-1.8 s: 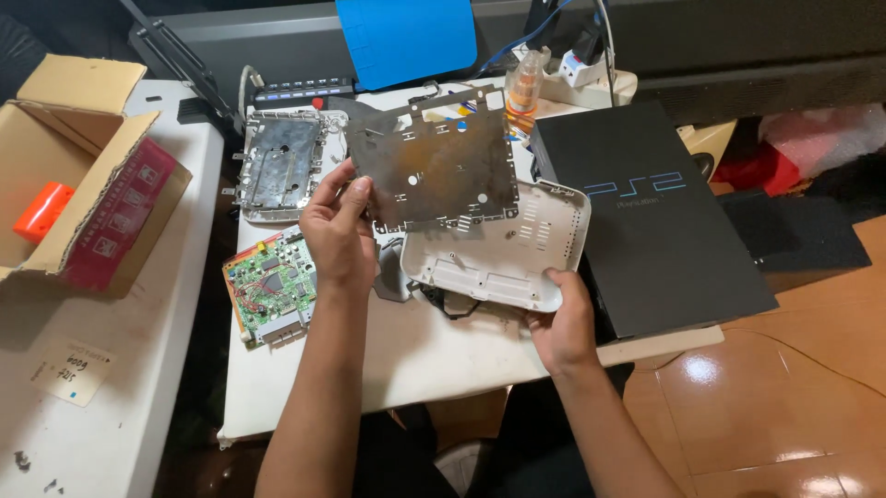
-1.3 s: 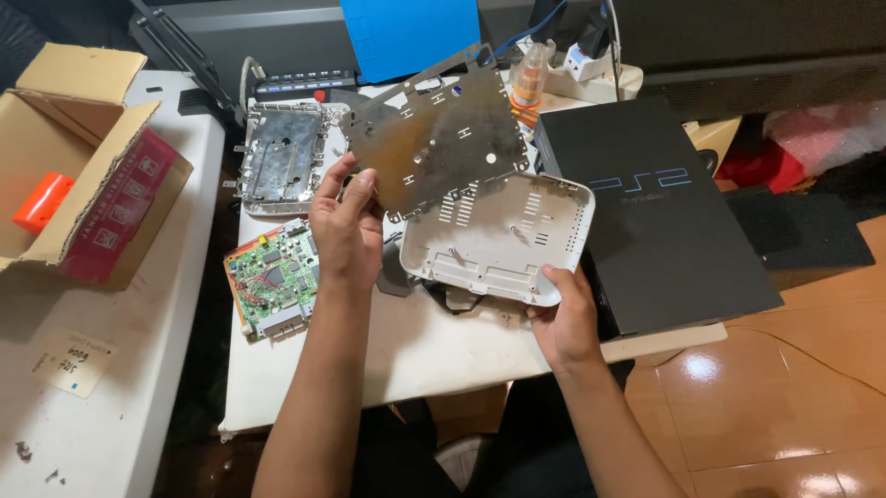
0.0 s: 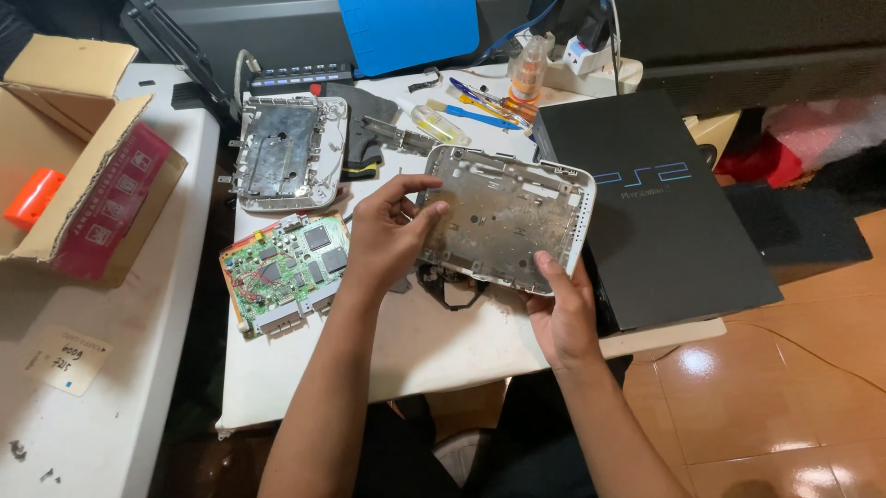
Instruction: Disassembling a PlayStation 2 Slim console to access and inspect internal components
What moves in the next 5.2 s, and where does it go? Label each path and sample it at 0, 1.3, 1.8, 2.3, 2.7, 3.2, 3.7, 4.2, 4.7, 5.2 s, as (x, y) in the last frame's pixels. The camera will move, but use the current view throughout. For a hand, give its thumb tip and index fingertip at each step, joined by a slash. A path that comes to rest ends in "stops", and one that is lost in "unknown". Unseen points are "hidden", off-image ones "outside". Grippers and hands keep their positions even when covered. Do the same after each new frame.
white vented plastic console shell: (507, 221) (509, 221) (505, 223) (507, 223) (511, 219) (508, 225) (510, 216) (513, 231) (493, 214) (478, 224)
flat metal shield with yellow side: (504, 224) (507, 222) (507, 224) (508, 224) (507, 221) (506, 225) (501, 220) (497, 128) (632, 200) (627, 193)
left hand: (442, 207)/(435, 183) (451, 198)/(436, 176) (447, 202)/(436, 180) (450, 195)/(436, 180) (444, 197)/(431, 191) (452, 200)/(433, 182) (434, 200)/(424, 189) (441, 167)/(433, 163) (642, 253)/(641, 271) (670, 260)/(657, 236)
right hand: (546, 256)/(554, 235) (553, 260)/(564, 237) (549, 258)/(559, 237) (568, 243)/(550, 227) (578, 242)/(557, 225) (552, 247)/(551, 227) (590, 240)/(554, 227) (587, 237)/(548, 222) (581, 245)/(565, 228) (551, 245)/(545, 227)

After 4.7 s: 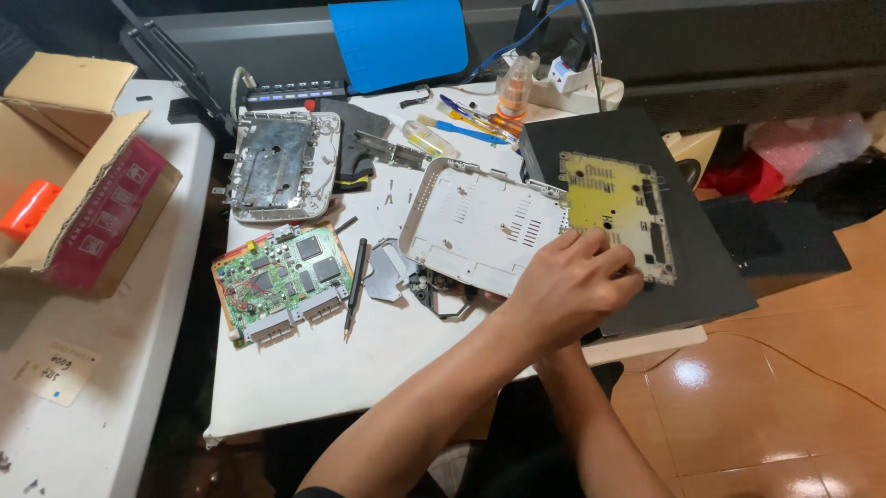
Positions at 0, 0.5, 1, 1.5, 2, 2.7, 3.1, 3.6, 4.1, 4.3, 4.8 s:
white vented plastic console shell: (483, 228) (469, 238) (487, 232) (487, 230) (484, 232) (481, 232) (481, 233) (492, 247) (480, 247) (473, 252) (468, 256)
embossed silver metal shield with tabs: (274, 162) (274, 162) (274, 162) (274, 162) (265, 161) (276, 156) (266, 144) (408, 175) (462, 249) (462, 255) (464, 258)
left hand: (624, 266)/(623, 283) (650, 272)/(637, 249) (297, 220)/(283, 200) (261, 214)/(240, 194) (289, 204)/(277, 178) (265, 203)/(238, 182) (252, 181)/(237, 171) (330, 200)/(306, 173) (396, 242)/(383, 209) (400, 242)/(386, 209) (408, 237)/(393, 212)
right hand: (568, 258)/(553, 241) (539, 258)/(533, 240) (526, 269)/(530, 243) (518, 277)/(528, 239) (516, 277)/(526, 243) (509, 279)/(523, 240) (511, 277)/(522, 241) (534, 265)/(530, 239) (548, 270)/(535, 248) (541, 278)/(530, 255) (514, 284)/(525, 254)

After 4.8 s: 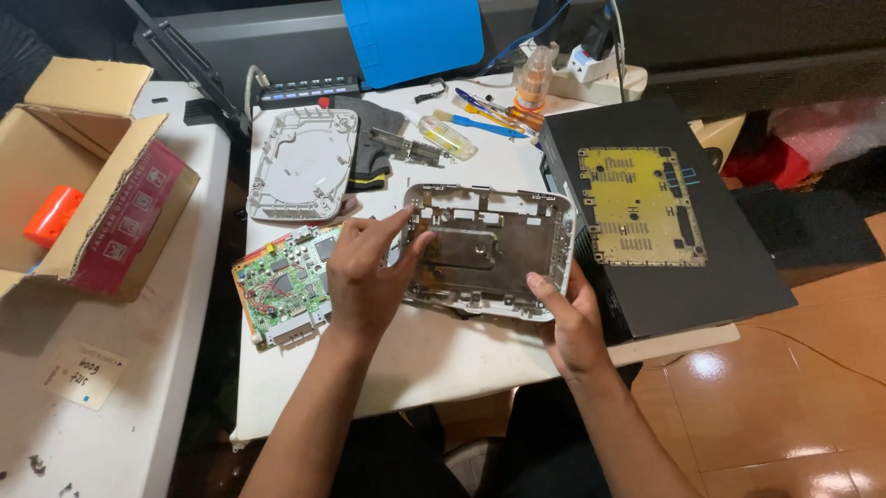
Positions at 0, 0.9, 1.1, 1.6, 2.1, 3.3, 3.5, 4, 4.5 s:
white vented plastic console shell: (487, 252) (490, 252) (485, 256) (497, 234) (502, 239) (487, 251) (490, 254) (491, 255) (497, 251)
left hand: (427, 234)/(411, 209) (435, 246)/(412, 223) (426, 244)/(405, 230) (424, 257)/(418, 264) (409, 282)/(446, 251) (406, 240)/(396, 223) (421, 249)/(413, 231) (419, 251)/(411, 234) (427, 252)/(412, 231)
right hand: (535, 280)/(545, 249) (565, 269)/(564, 245) (575, 276)/(566, 259) (579, 250)/(543, 239) (574, 271)/(571, 264) (560, 243)/(553, 236) (579, 270)/(577, 250) (545, 267)/(566, 232) (559, 256)/(569, 230)

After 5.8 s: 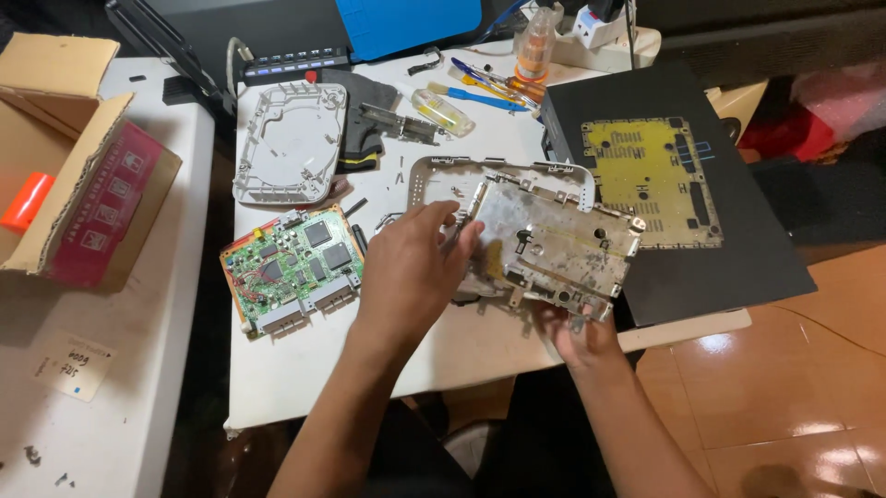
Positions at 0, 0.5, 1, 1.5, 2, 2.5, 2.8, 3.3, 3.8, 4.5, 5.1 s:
white vented plastic console shell: (496, 214) (496, 214) (496, 237) (498, 238) (506, 233) (512, 245) (519, 234) (454, 210) (517, 261) (507, 224) (506, 224)
embossed silver metal shield with tabs: (548, 249) (544, 248) (503, 238) (501, 239) (507, 244) (447, 190) (491, 215) (619, 188) (557, 212) (504, 227) (515, 226)
left hand: (473, 229)/(455, 212) (464, 232)/(457, 220) (427, 231)/(414, 219) (425, 243)/(416, 232) (404, 272)/(450, 223) (393, 216)/(408, 200) (454, 219)/(497, 198) (602, 215)/(681, 161) (521, 208)/(523, 192) (435, 223)/(433, 188) (464, 224)/(439, 205)
right hand: (565, 227)/(532, 219) (593, 229)/(548, 227) (533, 253)/(567, 219) (535, 247)/(565, 211) (587, 246)/(566, 232) (592, 238)/(550, 215) (572, 247)/(562, 214) (571, 241)/(556, 225) (561, 254)/(550, 231) (594, 231)/(563, 211) (539, 256)/(570, 214)

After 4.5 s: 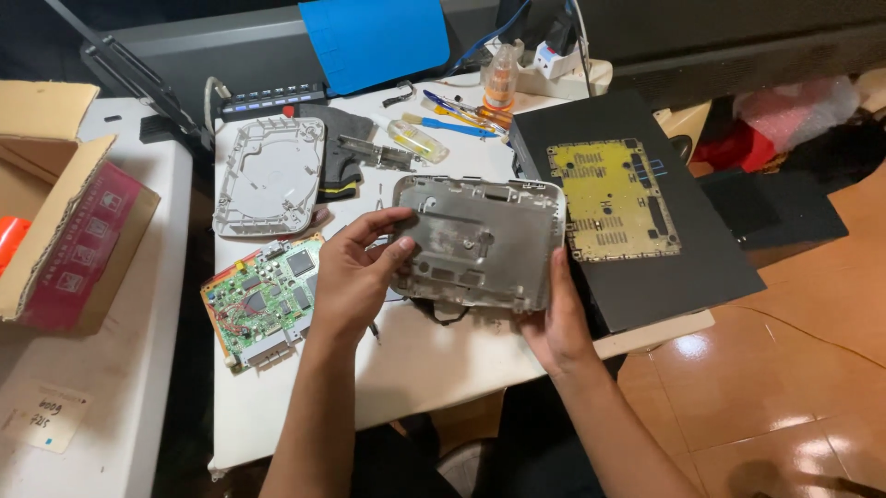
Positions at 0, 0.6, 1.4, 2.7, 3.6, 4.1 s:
embossed silver metal shield with tabs: (476, 245) (486, 243) (479, 249) (474, 243) (485, 244) (395, 223)
left hand: (410, 245)/(407, 212) (438, 244)/(413, 227) (423, 240)/(404, 208) (431, 263)/(398, 245) (428, 265)/(408, 248) (351, 283)/(332, 272)
right hand: (558, 244)/(530, 227) (511, 270)/(537, 230) (522, 267)/(541, 233) (532, 262)/(547, 235) (556, 256)/(556, 227) (554, 258)/(554, 227)

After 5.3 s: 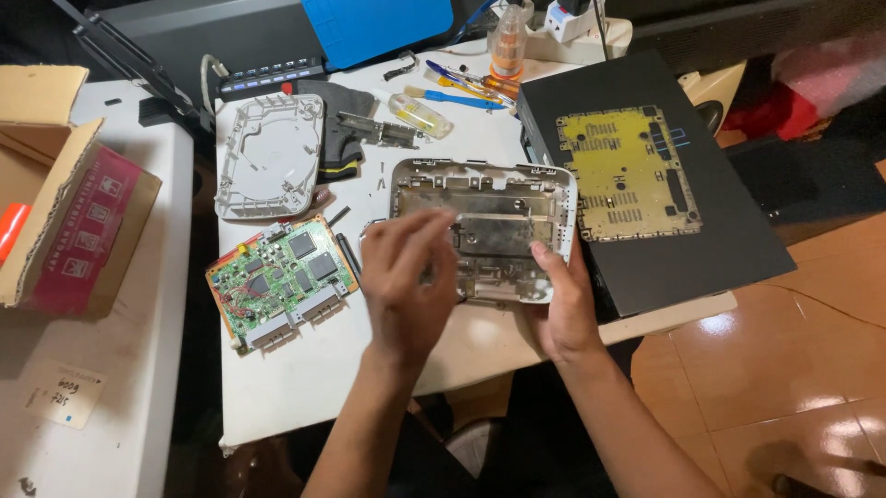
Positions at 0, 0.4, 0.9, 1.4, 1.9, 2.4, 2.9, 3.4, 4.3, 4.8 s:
embossed silver metal shield with tabs: (489, 232) (477, 248) (480, 244) (381, 174) (470, 226) (483, 230) (483, 236) (480, 233) (477, 242) (473, 241)
left hand: (440, 236)/(452, 214) (403, 227)/(390, 214) (395, 215)/(390, 200) (426, 260)/(395, 233) (508, 286)/(433, 261) (482, 274)/(484, 270) (493, 284)/(477, 285) (447, 278)/(415, 299) (413, 247)/(386, 230) (418, 256)/(394, 242)
right hand: (526, 242)/(545, 200) (544, 243)/(558, 207) (579, 238)/(542, 221) (578, 228)/(531, 209) (515, 243)/(539, 198) (563, 245)/(562, 217) (540, 249)/(551, 221) (544, 252)/(557, 222) (554, 249)/(561, 220) (552, 246)/(561, 220)

